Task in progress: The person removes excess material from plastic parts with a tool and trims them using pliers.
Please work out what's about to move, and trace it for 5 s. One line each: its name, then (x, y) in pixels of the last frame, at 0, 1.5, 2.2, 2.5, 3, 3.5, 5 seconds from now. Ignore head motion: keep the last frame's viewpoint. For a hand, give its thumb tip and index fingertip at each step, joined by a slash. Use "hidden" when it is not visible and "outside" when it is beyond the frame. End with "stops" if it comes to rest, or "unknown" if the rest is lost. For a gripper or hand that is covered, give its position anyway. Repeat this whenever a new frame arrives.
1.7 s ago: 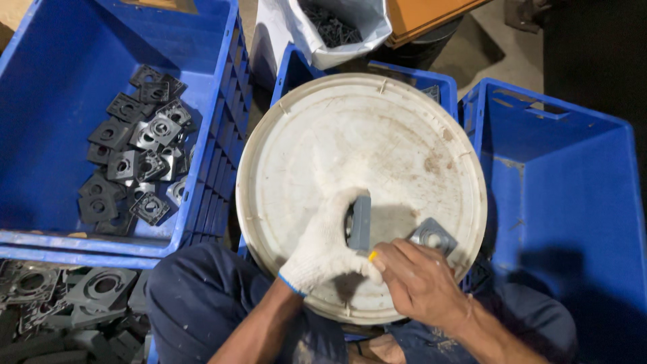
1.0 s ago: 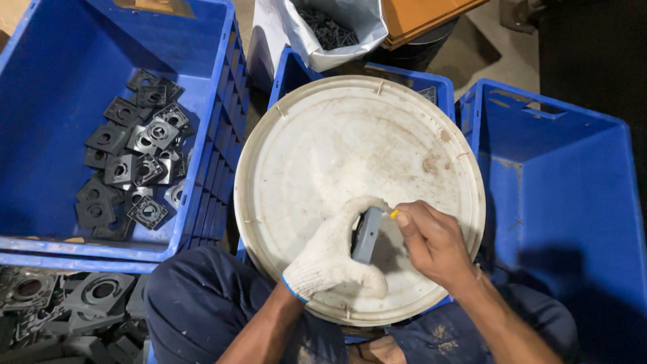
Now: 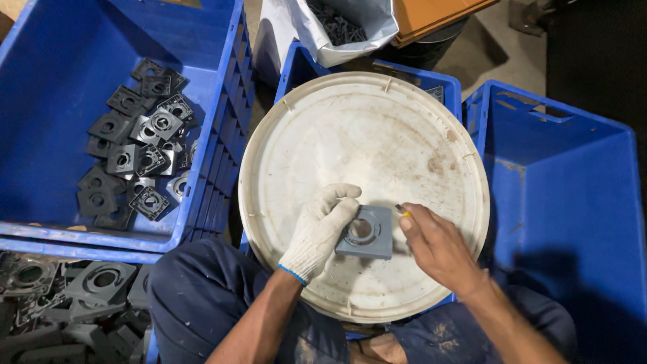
yellow utility knife: (407, 215) (431, 229) (414, 225) (392, 231) (391, 244) (391, 246) (403, 229)
gray square plastic part: (364, 232) (133, 173) stops
gray square plastic part: hidden (400, 246) (366, 227) (375, 239) (369, 231) (372, 230) (379, 233)
left hand: (353, 205)/(358, 196) (397, 275)/(387, 192) (387, 265)/(374, 200) (386, 269)/(374, 207) (378, 262)/(365, 206) (378, 263)/(367, 205) (397, 294)/(385, 202)
right hand: (404, 221)/(400, 211) (401, 236)/(414, 232) (394, 233)/(400, 208) (363, 269)/(394, 227) (366, 254)/(395, 245) (365, 252)/(392, 244) (409, 237)/(398, 225)

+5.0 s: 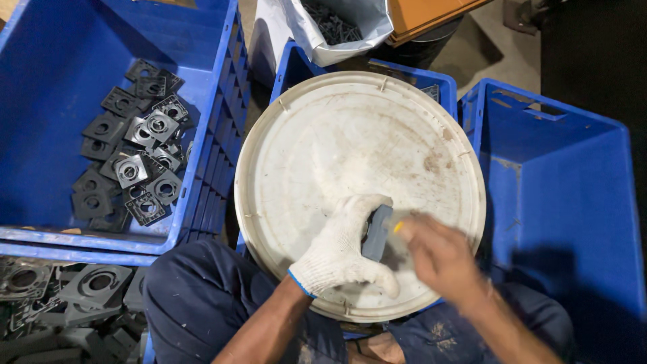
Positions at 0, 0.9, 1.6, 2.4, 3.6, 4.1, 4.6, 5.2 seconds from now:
yellow utility knife: (400, 229) (412, 226) (414, 258) (424, 250) (418, 268) stops
gray square plastic part: (376, 233) (377, 243) (380, 235) (365, 241) hidden hidden hidden hidden
gray square plastic part: hidden hidden hidden hidden hidden hidden (549, 185) (424, 197)
gray square plastic part: hidden hidden hidden hidden hidden hidden (554, 252) (389, 279)
thin gray plastic sprue: hidden hidden hidden hidden hidden hidden (539, 217) (405, 238)
left hand: (394, 293)/(383, 201) (391, 304)/(391, 211) (378, 234)/(370, 196) (357, 221)/(362, 213) (343, 214)/(339, 199) unknown
right hand: (407, 236)/(396, 224) (419, 225)/(413, 220) (399, 232)/(390, 241) (367, 271)/(396, 243) (566, 241)/(566, 242) (461, 250)/(467, 252) (552, 278)/(566, 268) (547, 360)/(568, 354)

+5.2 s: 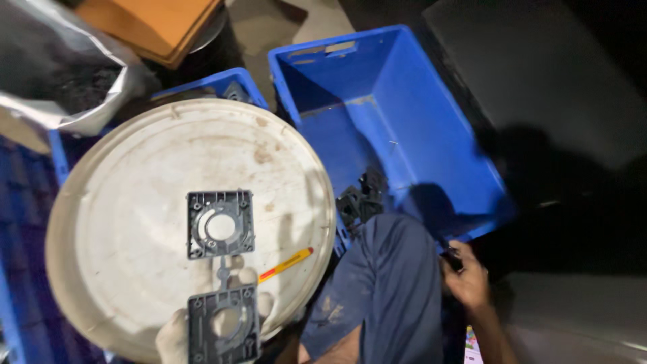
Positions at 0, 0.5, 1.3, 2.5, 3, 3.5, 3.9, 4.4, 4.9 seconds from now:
blue-handled cutting pliers: (452, 258) outside hidden (282, 302) (270, 311) (300, 287) outside (279, 288) (302, 278)
gray square plastic part: (219, 223) (185, 262) (167, 260) (184, 229) (183, 226) (197, 214) (201, 235) (256, 246) (260, 241)
gray square plastic part: (223, 326) (179, 343) (201, 334) (229, 317) (227, 309) (259, 292) (246, 313) (247, 334) (254, 336)
thin gray plastic sprue: (223, 273) (186, 297) (189, 293) (164, 289) (165, 278) (178, 277) (188, 294) hidden hidden
left hand: (224, 287)/(223, 271) (219, 301)/(216, 285) (207, 277)/(207, 259) (133, 302)/(165, 262) (140, 292)/(160, 253) (158, 299)/(171, 256) (149, 295)/(186, 267) (168, 319)/(217, 288) (203, 307)/(224, 285)
right hand: (442, 258)/(453, 241) outside/(407, 354) (360, 335)/(362, 312) (287, 311)/(261, 284) (281, 322)/(246, 287) (279, 312)/(274, 287) outside/(227, 343) (280, 305)/(259, 281) (302, 292)/(295, 271)

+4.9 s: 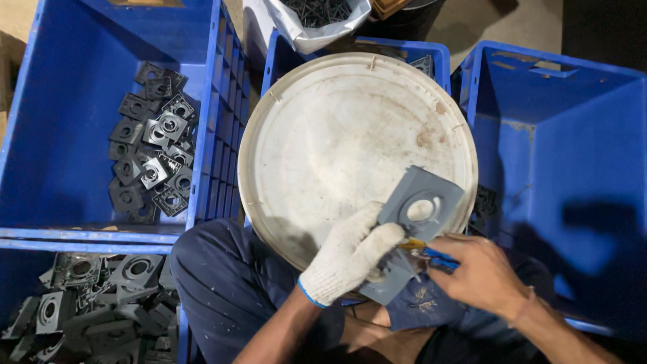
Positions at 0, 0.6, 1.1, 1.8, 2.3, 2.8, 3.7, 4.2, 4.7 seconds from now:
blue-handled cutting pliers: (433, 256) (420, 259) (425, 246) (530, 235) (498, 236) (486, 246) (480, 307) (455, 302) (439, 291)
gray square plastic part: (421, 205) (395, 218) (386, 249) (383, 126) stops
gray square plastic part: (386, 275) (375, 270) (350, 286) (352, 191) stops
gray square plastic part: hidden hidden hidden hidden hidden hidden (399, 167) (382, 174) (371, 170)
gray square plastic part: hidden hidden hidden hidden hidden hidden (426, 278) (404, 276) (390, 269)
thin gray plastic sprue: hidden (361, 196) (401, 260) hidden hidden hidden hidden hidden hidden
thin gray plastic sprue: hidden hidden hidden hidden hidden hidden (414, 220) (395, 223) (384, 218)
left hand: (398, 231)/(403, 224) (383, 223)/(376, 193) (393, 272)/(415, 221) (340, 114)/(340, 90) (355, 146)/(349, 126) (325, 247)/(319, 230) (380, 198)/(435, 216) (365, 204)/(404, 211) (357, 198)/(391, 202)
right hand: (428, 266)/(427, 247) (404, 262)/(404, 252) (428, 263)/(415, 217) (509, 229)/(528, 216) (486, 235)/(497, 238) (483, 238)/(483, 240) (476, 315)/(477, 266) (458, 311)/(448, 272) (441, 303)/(430, 260)

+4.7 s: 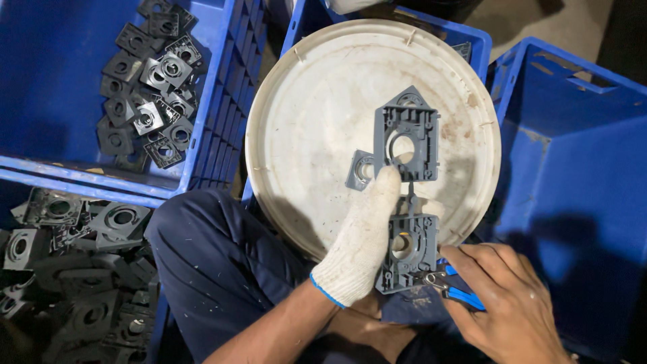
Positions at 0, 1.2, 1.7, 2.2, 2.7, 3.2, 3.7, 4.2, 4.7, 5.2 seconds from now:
blue-handled cutting pliers: (451, 284) (489, 262) (394, 297) (446, 240) (441, 246) (478, 248) (442, 234) (446, 236) (432, 234) (569, 258)
gray square plastic part: (406, 144) (425, 153) (393, 152) (444, 185) (449, 194) (438, 210) (404, 238) (404, 238) (403, 246) (455, 159)
gray square plastic part: (408, 253) (426, 280) (413, 242) (411, 265) (413, 271) (400, 275) (378, 280) (374, 276) (402, 221) (431, 164)
thin gray plastic sprue: (411, 198) (420, 213) (397, 197) (399, 195) (400, 192) (402, 189) (418, 243) (416, 250) (415, 234) outside
left hand: (387, 171)/(419, 182) (395, 193)/(415, 202) (383, 178)/(400, 181) (409, 203)/(401, 211) (427, 213)/(428, 210) (398, 199)/(406, 181) (405, 257)/(434, 208) (397, 259)/(432, 216) (418, 224)/(417, 206) outside
right hand: (449, 297)/(448, 250) (457, 270)/(458, 250) (394, 301)/(391, 257) (438, 257)/(438, 231) (437, 256)/(436, 233) (461, 236)/(462, 227) (439, 251)/(440, 207) (442, 253)/(440, 210) (428, 243)/(431, 217) (548, 244)/(569, 236)

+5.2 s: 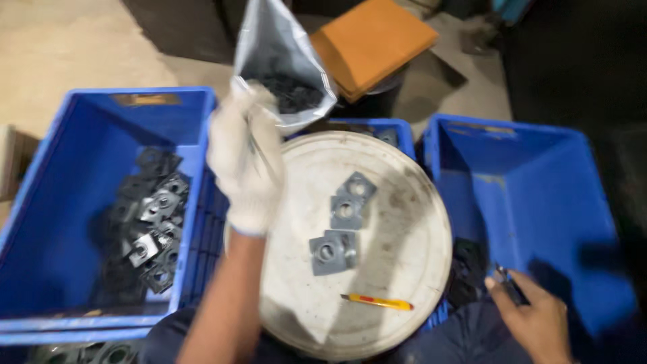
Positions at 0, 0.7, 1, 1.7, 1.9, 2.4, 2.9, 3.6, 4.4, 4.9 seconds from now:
blue-handled cutting pliers: (510, 286) (483, 289) (460, 292) (457, 294) (470, 303) (424, 321) (443, 309) (407, 340) (407, 336) (401, 342)
gray square plastic part: (343, 246) (336, 173) (316, 165) stops
gray square plastic part: (327, 255) (324, 161) (305, 147) stops
gray square plastic part: hidden hidden hidden (421, 303) (380, 306) (374, 324) (361, 325) (359, 321) stops
left hand: (274, 114)/(265, 98) (343, 190)/(328, 149) (361, 259)/(355, 231) (424, 310)/(430, 264) (383, 320)/(395, 279) (367, 343)/(393, 303) (353, 316)/(377, 282) (332, 286)/(365, 273) (331, 291)/(366, 276) (335, 286)/(366, 275)
right hand: (487, 278)/(504, 265) (475, 291)/(486, 295) (455, 297)/(465, 291) (441, 298)/(441, 277) (447, 308)/(450, 275) (432, 337)/(406, 287) (426, 318)/(424, 285) (412, 355)/(393, 309) (412, 351)/(397, 306) (407, 357)/(390, 308)

